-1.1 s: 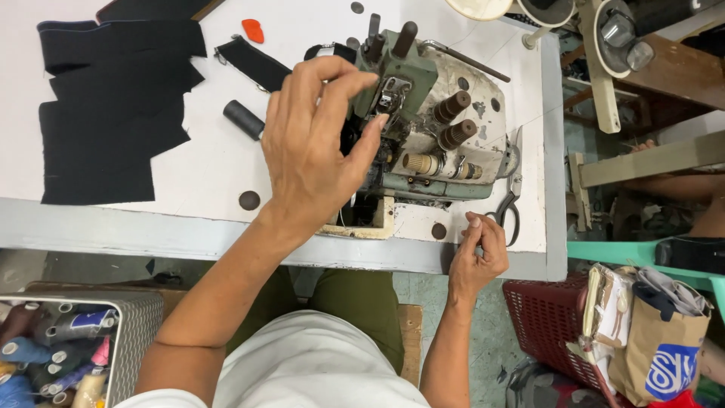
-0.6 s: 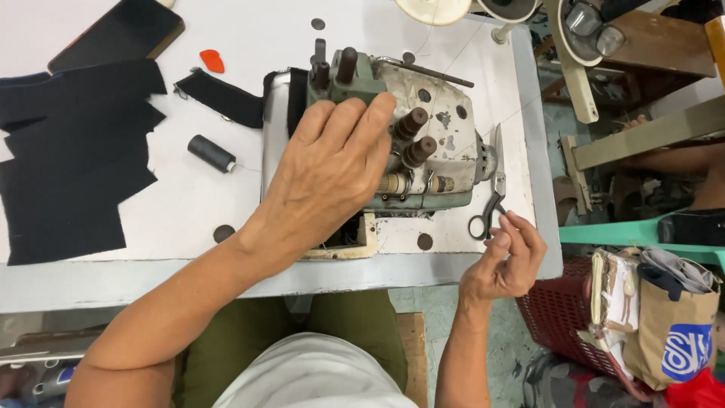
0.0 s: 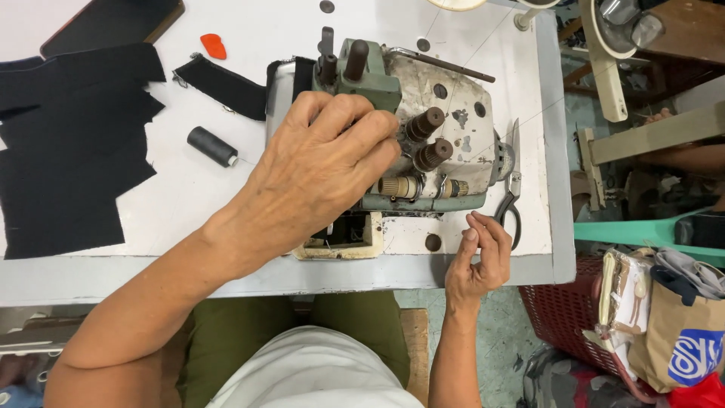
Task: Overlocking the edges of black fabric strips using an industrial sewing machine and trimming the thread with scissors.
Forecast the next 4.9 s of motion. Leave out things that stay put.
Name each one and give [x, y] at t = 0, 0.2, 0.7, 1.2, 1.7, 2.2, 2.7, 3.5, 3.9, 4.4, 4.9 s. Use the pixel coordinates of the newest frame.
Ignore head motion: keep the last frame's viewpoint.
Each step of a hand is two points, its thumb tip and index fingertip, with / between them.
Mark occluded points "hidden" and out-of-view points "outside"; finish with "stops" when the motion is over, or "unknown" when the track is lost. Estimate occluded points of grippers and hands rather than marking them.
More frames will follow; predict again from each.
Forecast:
black-handled metal scissors: [513, 187] [513, 187] [513, 187] [513, 187] [513, 187] [513, 187] [513, 187] [513, 187] [513, 187] [511, 187] [531, 264]
left hand: [359, 125]/[376, 150] [367, 121]/[376, 146] [359, 139]/[354, 159] [381, 134]/[356, 165] [384, 105]/[372, 138] [395, 95]/[412, 96] [391, 96]/[415, 95] [267, 153]/[267, 153] [346, 167]/[316, 162] [297, 180]/[296, 186] [296, 199]/[294, 206]
right hand: [474, 231]/[471, 218] [469, 227]/[465, 215] [470, 225]/[464, 216] [468, 226]/[462, 216] [468, 225]/[462, 217] [468, 225]/[462, 216] [470, 226]/[463, 216] [489, 238]/[498, 230] [485, 243]/[486, 236] [496, 227]/[502, 218] [532, 312]/[541, 290]

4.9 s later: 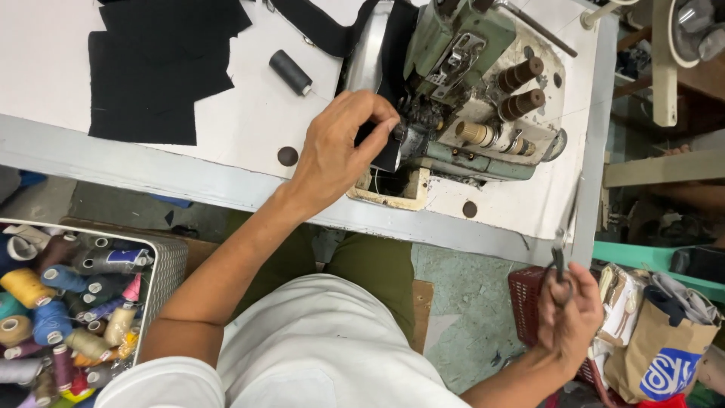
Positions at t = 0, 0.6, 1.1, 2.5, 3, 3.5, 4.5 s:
black-handled metal scissors: [561, 244] [440, 225] [433, 213] [474, 242] [470, 251] [454, 238] [387, 241]
left hand: [391, 120]/[387, 128] [400, 112]/[395, 121] [398, 112]/[394, 122] [280, 140]/[276, 140] [411, 102]/[394, 107] [386, 135]/[382, 133] [287, 184]/[290, 183]
right hand: [556, 284]/[569, 266] [487, 276]/[458, 241] [465, 260]/[449, 229] [510, 306]/[492, 264] [505, 319]/[484, 275] [493, 305]/[473, 257] [430, 302]/[409, 262]

